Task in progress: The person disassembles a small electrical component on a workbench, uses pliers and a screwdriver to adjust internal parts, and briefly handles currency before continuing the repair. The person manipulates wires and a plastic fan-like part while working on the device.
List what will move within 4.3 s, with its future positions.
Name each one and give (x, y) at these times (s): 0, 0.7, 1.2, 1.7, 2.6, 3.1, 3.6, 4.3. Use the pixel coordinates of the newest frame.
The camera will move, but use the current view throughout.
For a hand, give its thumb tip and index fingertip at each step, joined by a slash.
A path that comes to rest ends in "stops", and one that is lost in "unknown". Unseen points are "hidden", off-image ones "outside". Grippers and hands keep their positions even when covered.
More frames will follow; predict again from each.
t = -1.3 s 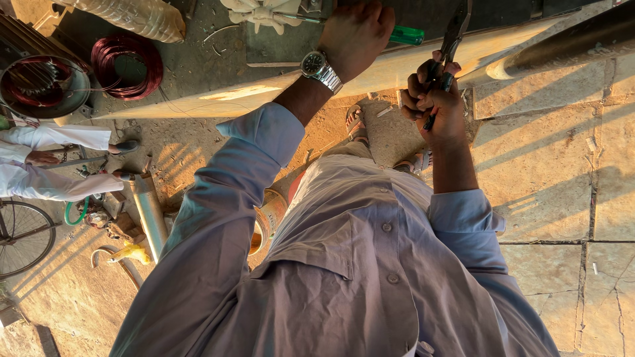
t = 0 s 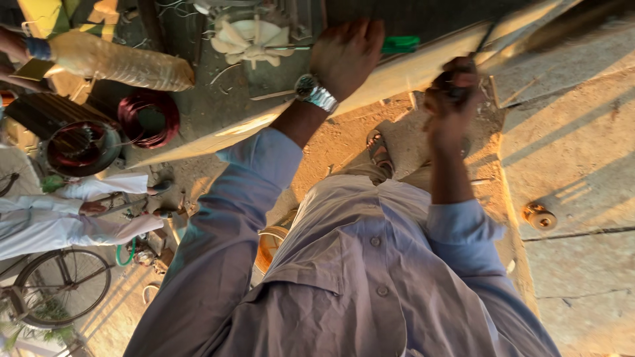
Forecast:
black-handled pliers: (468, 67) (452, 53) (450, 58) (427, 103) (431, 75) (420, 82) (431, 56) (405, 52)
green-handled screwdriver: (391, 45) (391, 50) (390, 48) (395, 49) (387, 59) (383, 64) (384, 42) outside
left hand: (375, 39)/(374, 22) (376, 44)/(375, 25) (372, 45)/(373, 27) (372, 41)/(372, 28) (374, 54)/(368, 45) (371, 55)/(365, 49) (391, 49)/(384, 24) (341, 89)/(334, 66)
right hand: (430, 88)/(446, 71) (423, 84)/(433, 67) (420, 92)/(428, 76) (418, 91)/(433, 80) (409, 105)/(418, 93) (399, 98)/(408, 93) (405, 94)/(406, 68) (406, 78)/(401, 35)

